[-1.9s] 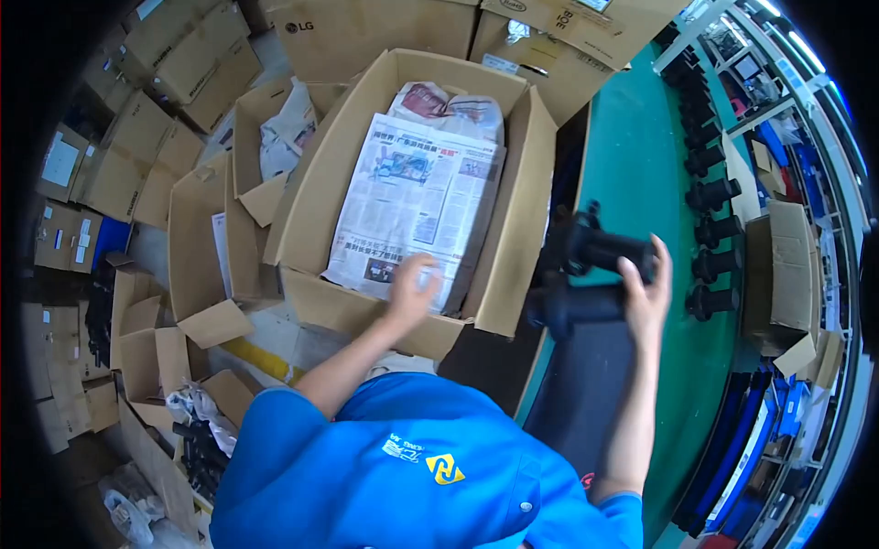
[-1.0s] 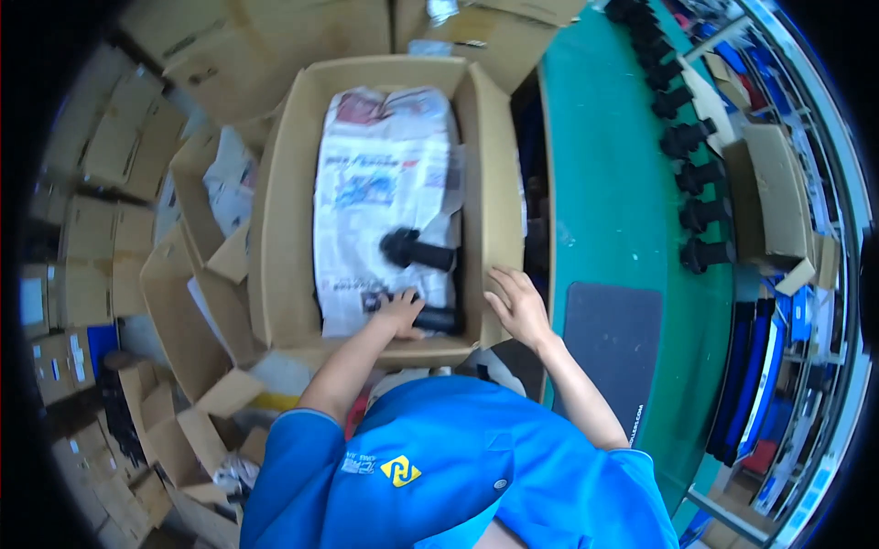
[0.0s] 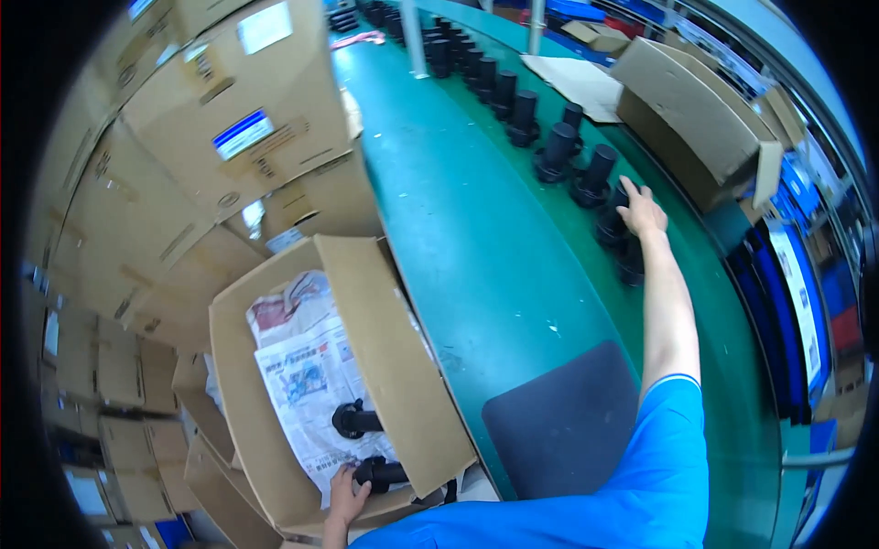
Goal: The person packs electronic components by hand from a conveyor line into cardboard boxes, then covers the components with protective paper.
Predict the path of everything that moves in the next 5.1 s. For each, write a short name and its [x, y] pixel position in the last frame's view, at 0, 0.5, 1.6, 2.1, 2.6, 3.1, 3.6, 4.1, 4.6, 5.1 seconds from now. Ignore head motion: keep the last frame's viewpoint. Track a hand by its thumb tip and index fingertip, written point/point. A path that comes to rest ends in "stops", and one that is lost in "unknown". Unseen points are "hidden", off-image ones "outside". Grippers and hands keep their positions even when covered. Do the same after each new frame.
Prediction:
black flanged cylindrical component: [379, 475] [362, 444] [429, 361] [393, 517] stops
black flanged cylindrical component: [632, 264] [623, 266] [698, 364] [418, 305] [375, 407] [352, 495] [337, 499] [361, 431] [416, 290] [413, 273]
black flanged cylindrical component: [615, 217] [579, 208] [714, 303] [422, 271] [342, 421] [331, 510] stops
black flanged cylindrical component: [593, 177] [593, 177] [593, 177] [593, 177] [593, 177] [593, 177] [618, 233] [647, 254] [749, 413] [618, 295]
black flanged cylindrical component: [556, 152] [556, 152] [556, 152] [556, 152] [556, 152] [556, 152] [579, 207] [622, 223] [768, 379] [630, 224]
left hand: [364, 487]/[350, 468] [332, 465]/[318, 451] [402, 360]/[396, 346] [406, 384]/[404, 375] [375, 446]/[363, 436] [375, 517]/[361, 509] [357, 503]/[347, 496] [369, 460]/[362, 450] [408, 325]/[405, 313] [432, 306]/[421, 283]
right hand: [618, 213]/[624, 178] [614, 226]/[629, 177] [710, 321]/[715, 313] [425, 299]/[427, 290] [362, 388]/[362, 371] [540, 207]/[567, 182] [573, 196]/[587, 167] [630, 227]/[650, 203] [769, 396]/[787, 396] [656, 262]/[677, 243]

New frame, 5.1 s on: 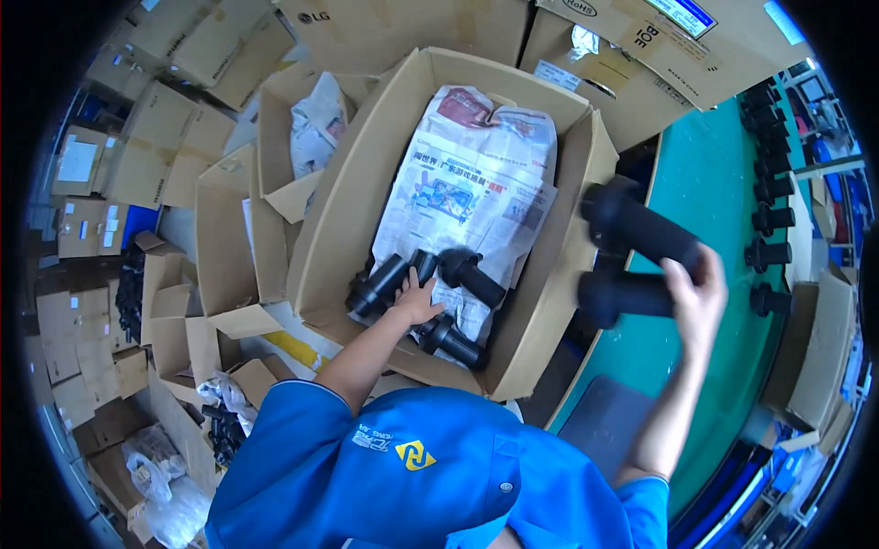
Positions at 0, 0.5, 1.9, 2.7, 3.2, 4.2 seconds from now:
black flanged cylindrical component: [419, 272] [426, 264] [341, 484] stops
black flanged cylindrical component: [625, 296] [486, 285] [374, 477] stops
black flanged cylindrical component: [637, 226] [510, 244] [368, 392] stops
black flanged cylindrical component: [769, 299] [769, 299] [769, 299] [646, 225] [633, 266] [568, 270]
black flanged cylindrical component: [768, 254] [768, 254] [768, 254] [624, 197] [614, 228] [596, 219]
left hand: [437, 305]/[425, 282] [443, 303]/[433, 279] [334, 506]/[320, 492] [336, 538]/[331, 530] [336, 532]/[327, 520] [423, 340]/[417, 325]
right hand: [662, 265]/[683, 246] [519, 262]/[538, 257] [592, 188]/[630, 170] [627, 207]/[623, 159] [625, 240]/[608, 201] [609, 247]/[653, 221]

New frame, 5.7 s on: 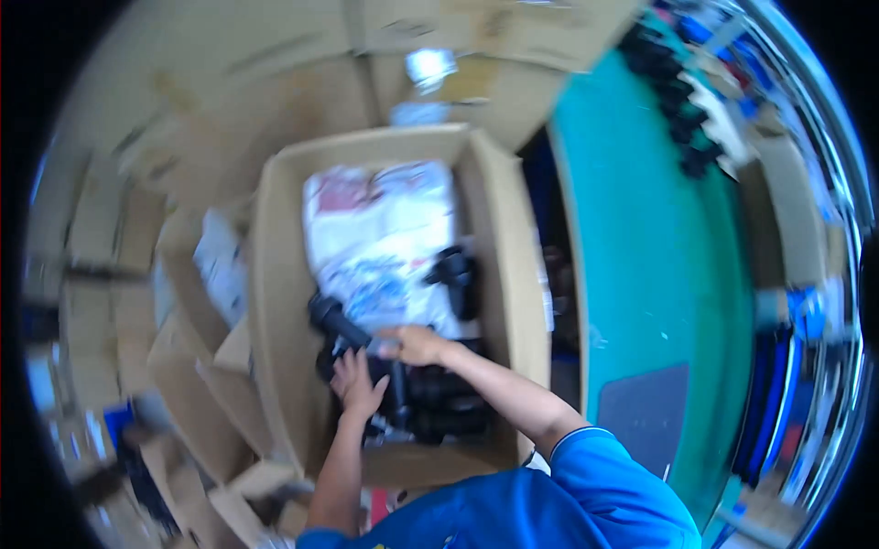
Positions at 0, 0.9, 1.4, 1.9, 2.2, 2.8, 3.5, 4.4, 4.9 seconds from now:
black flanged cylindrical component: [453, 360] [453, 360] [453, 360] [453, 360] [453, 360] [453, 360] hidden [476, 345] [466, 341]
black flanged cylindrical component: [442, 391] hidden hidden hidden hidden [490, 344] [482, 384] stops
black flanged cylindrical component: [343, 364] [402, 299] stops
black flanged cylindrical component: [338, 323] [387, 291] stops
black flanged cylindrical component: [699, 159] [699, 159] [619, 232] [639, 266] [705, 320] [498, 274] [462, 273] [449, 305] [449, 305]
black flanged cylindrical component: [685, 126] [685, 126] [685, 126] [624, 221] [712, 258] [529, 217] [488, 229] [394, 206] [392, 213]
left hand: [377, 381]/[355, 355] [413, 489]/[399, 475] outside outside/[411, 540] [453, 442]/[451, 428] [504, 387]/[507, 365] [480, 332]/[479, 298] [400, 254]/[394, 228] [403, 341]/[396, 313]
right hand: [381, 349]/[380, 330] [548, 201]/[575, 171] [589, 165]/[616, 121] [631, 226]/[638, 191] [722, 275]/[747, 244] [540, 241]/[578, 226] [485, 268]/[509, 261] [489, 356]/[494, 347] [469, 341]/[491, 305]

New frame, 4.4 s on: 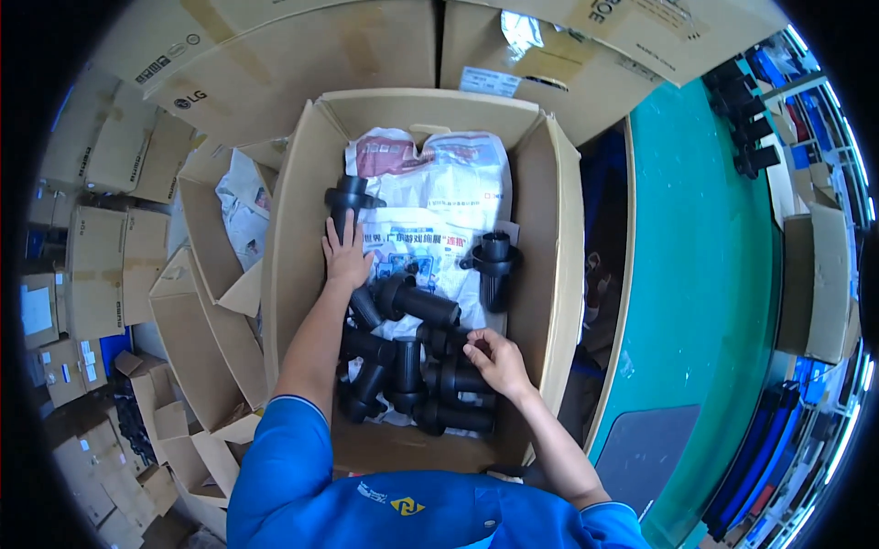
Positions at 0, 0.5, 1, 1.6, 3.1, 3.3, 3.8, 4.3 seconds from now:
black flanged cylindrical component: [450, 339] [442, 334] [456, 336] [455, 336] [466, 351] stops
black flanged cylindrical component: [364, 346] [364, 346] [337, 356] [345, 357] [359, 345] stops
large newspaper-lined cardboard box: [423, 274] [423, 274] [423, 274] [423, 274] [411, 300] [422, 295] [439, 282] [439, 282]
left hand: [366, 253]/[356, 228] [378, 343]/[367, 315] [387, 348]/[368, 326] [389, 357]/[381, 324] [286, 358]/[279, 349] [287, 361]/[282, 351] [280, 332]/[271, 324] [293, 344]/[270, 327]
right hand: [464, 350]/[469, 339] [445, 335]/[464, 294] [454, 351]/[475, 327] [474, 361]/[481, 333] [526, 362]/[542, 340] [524, 366]/[541, 348] [595, 457]/[623, 450] [588, 482]/[612, 483]

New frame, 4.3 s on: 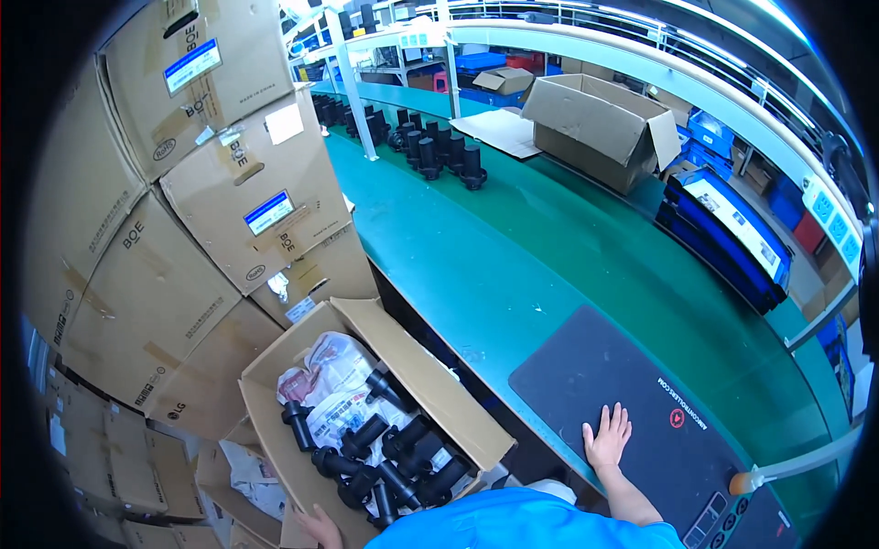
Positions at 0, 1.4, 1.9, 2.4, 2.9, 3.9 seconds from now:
left hand: [315, 504]/[297, 504] [535, 394]/[510, 372] stops
right hand: [585, 429]/[606, 410] [628, 451]/[642, 426] unknown

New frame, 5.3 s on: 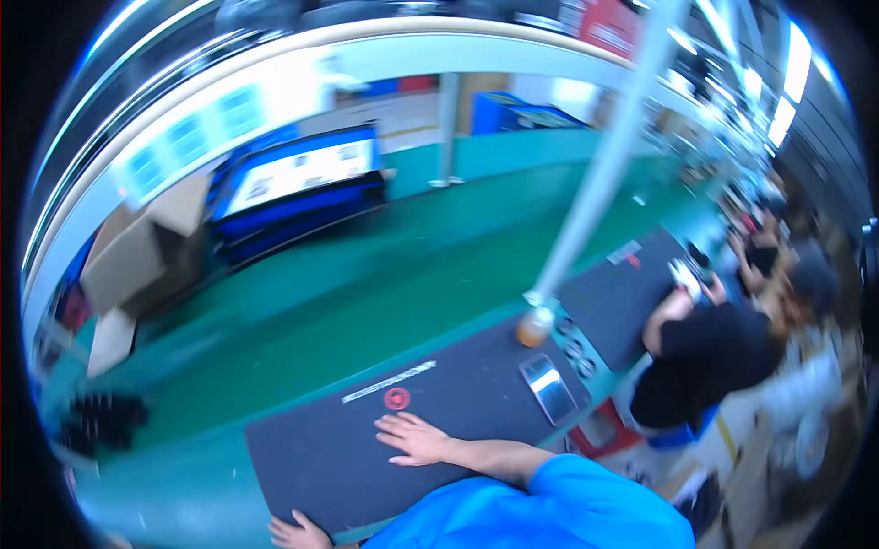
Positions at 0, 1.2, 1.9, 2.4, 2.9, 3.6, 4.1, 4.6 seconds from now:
right hand: [391, 461]/[377, 435] [410, 462]/[398, 439] [420, 450]/[407, 428] stops

